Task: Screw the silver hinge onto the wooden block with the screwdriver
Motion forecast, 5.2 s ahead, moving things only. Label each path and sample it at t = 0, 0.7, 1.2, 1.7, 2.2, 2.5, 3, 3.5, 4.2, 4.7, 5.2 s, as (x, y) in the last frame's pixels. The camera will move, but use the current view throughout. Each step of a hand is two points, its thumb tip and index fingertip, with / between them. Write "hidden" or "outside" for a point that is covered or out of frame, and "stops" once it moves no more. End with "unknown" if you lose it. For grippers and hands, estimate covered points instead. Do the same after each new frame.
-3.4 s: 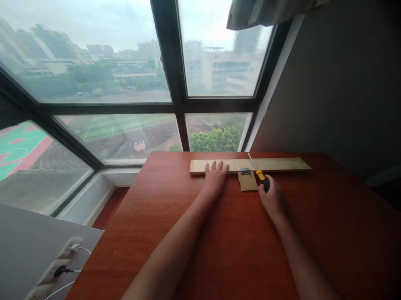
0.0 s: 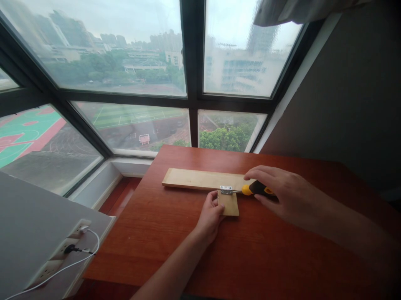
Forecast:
yellow and black screwdriver: (251, 189) (248, 182) (248, 181) (246, 179) (250, 180) stops
right hand: (258, 191)/(245, 182) (252, 184)/(244, 169) (255, 177)/(245, 165) (252, 179)/(243, 162) (252, 177)/(252, 170) (258, 179)/(249, 168) (258, 180)/(249, 167) (258, 180)/(250, 166) (255, 173)/(251, 164) (255, 174)/(251, 166) (256, 173)/(251, 162)

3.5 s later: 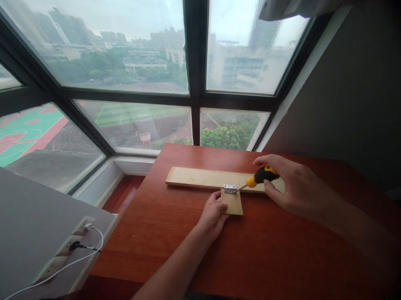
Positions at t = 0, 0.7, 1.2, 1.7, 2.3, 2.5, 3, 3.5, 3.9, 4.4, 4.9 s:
yellow and black screwdriver: (255, 179) (256, 179) (257, 179) (257, 177) (256, 177) (256, 177) (257, 176) (257, 176) (268, 165) hidden hidden
right hand: (263, 179)/(255, 165) (260, 171)/(255, 163) (260, 172)/(256, 164) (262, 172)/(256, 161) (263, 175)/(257, 160) (257, 169)/(256, 161) (256, 170)/(255, 155) (257, 170)/(258, 149) (280, 162)/(277, 140) (235, 187)/(245, 193) (237, 191)/(237, 192)

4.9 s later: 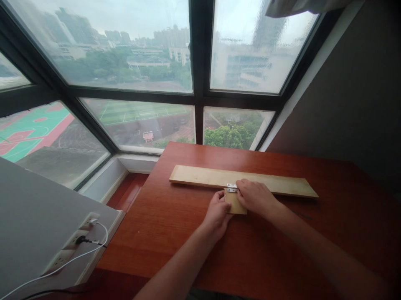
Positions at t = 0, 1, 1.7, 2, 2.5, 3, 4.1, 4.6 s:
yellow and black screwdriver: hidden (280, 205) hidden hidden hidden hidden (254, 175) (251, 176)
right hand: (241, 191)/(240, 191) (236, 188)/(242, 192) (243, 191)/(240, 194) (237, 190)/(238, 191) (242, 189)/(243, 193) (260, 206)/(258, 208) (262, 164)/(260, 163) (255, 166)/(255, 162)

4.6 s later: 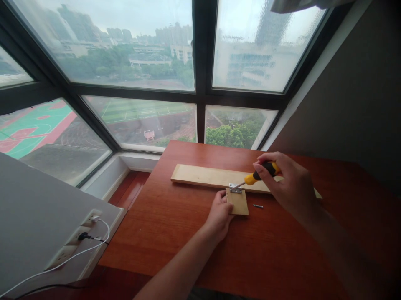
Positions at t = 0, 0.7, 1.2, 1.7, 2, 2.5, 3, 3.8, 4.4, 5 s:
yellow and black screwdriver: (254, 176) (248, 175) stops
right hand: (259, 166)/(258, 162) (254, 172)/(246, 161) (254, 173)/(246, 156) (252, 168)/(248, 155) (253, 170)/(246, 154) (252, 172)/(246, 157) (250, 167)/(251, 160) (251, 166)/(252, 157) (254, 171)/(247, 157) (251, 170)/(247, 158)

